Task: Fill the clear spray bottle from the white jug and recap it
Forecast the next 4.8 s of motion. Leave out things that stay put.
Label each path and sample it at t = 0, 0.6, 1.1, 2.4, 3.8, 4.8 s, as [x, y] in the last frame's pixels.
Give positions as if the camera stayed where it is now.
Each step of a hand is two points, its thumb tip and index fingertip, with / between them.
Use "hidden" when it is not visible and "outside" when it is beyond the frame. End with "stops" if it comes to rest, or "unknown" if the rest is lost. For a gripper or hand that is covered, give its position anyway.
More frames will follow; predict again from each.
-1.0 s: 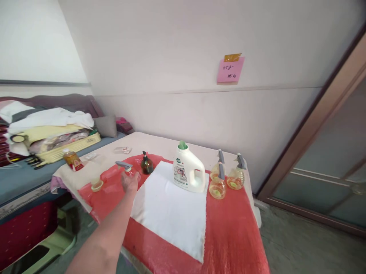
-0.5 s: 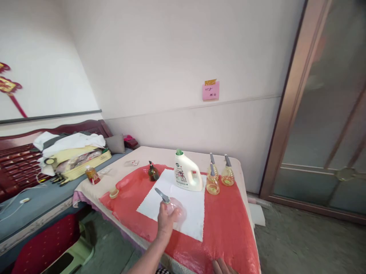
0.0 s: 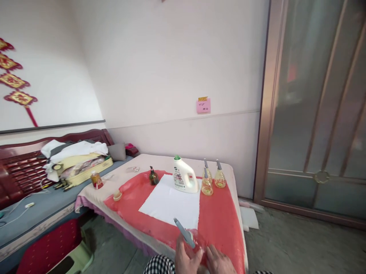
clear pink spray bottle: [196, 245] [194, 245] [188, 222] [205, 233] [202, 235] [199, 226]
grey trigger spray head: [185, 232] [181, 229] [179, 202] [200, 196] [198, 198] [232, 196]
left hand: [196, 247]/[187, 232] [198, 254]/[188, 227] [190, 223]/[184, 209] [206, 229]/[209, 216] [204, 228]/[205, 221] [202, 221]/[202, 215]
right hand: [214, 258]/[207, 256] [211, 256]/[205, 254] [210, 256]/[208, 258] [202, 211]/[197, 212] [204, 208]/[200, 203] [232, 198]/[233, 198]

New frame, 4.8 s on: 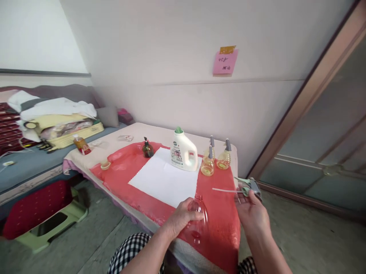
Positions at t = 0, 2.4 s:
grey trigger spray head: [250, 188] [148, 171]
white jug with green spout: [184, 151] [207, 167]
right hand: [245, 187]/[243, 186] [215, 161]/[217, 155]

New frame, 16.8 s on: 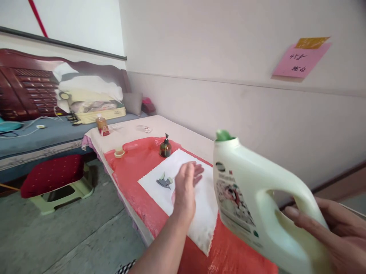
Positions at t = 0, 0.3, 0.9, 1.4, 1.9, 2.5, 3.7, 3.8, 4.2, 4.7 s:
clear pink spray bottle: [174, 198] [174, 198] [180, 195] [172, 170] [145, 153] [237, 209] [253, 232] [251, 230] [243, 225] [241, 218]
grey trigger spray head: [165, 182] [165, 182] [165, 182] hidden hidden outside [270, 196] [270, 194] [261, 194] [261, 191]
white jug with green spout: [264, 205] [221, 169] [210, 165] stops
left hand: [188, 163]/[196, 164] [152, 153]/[163, 155] [187, 204]/[187, 178] [180, 177]/[177, 163] [161, 161]/[157, 147] [237, 216]/[234, 191] [255, 234]/[257, 217] unknown
right hand: [285, 204]/[292, 196] [230, 172]/[236, 175] [210, 194]/[221, 189] [193, 202]/[190, 194] [162, 182]/[163, 178] outside [262, 209]/[254, 198] [263, 209]/[255, 197] [252, 205]/[251, 198] [252, 201]/[243, 194]

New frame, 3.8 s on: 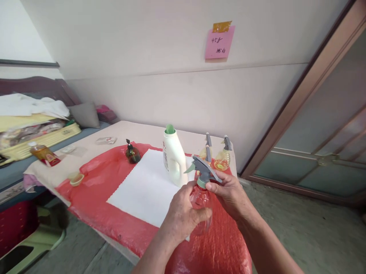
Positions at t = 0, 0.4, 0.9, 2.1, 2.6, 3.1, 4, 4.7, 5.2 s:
clear pink spray bottle: [200, 207] [195, 205] [193, 199] [197, 197] [199, 197] [200, 196] [184, 191] [180, 205] [176, 194]
grey trigger spray head: [202, 170] [197, 172] [197, 170] [203, 168] [203, 168] [203, 168] [167, 155] [159, 162] [146, 157]
right hand: [205, 184]/[200, 174] [197, 184]/[199, 176] [196, 180]/[192, 175] [193, 179]/[210, 167] [198, 180]/[212, 161] [199, 179]/[210, 160] [181, 209]/[187, 169] [179, 223]/[177, 185] [178, 217]/[183, 182]

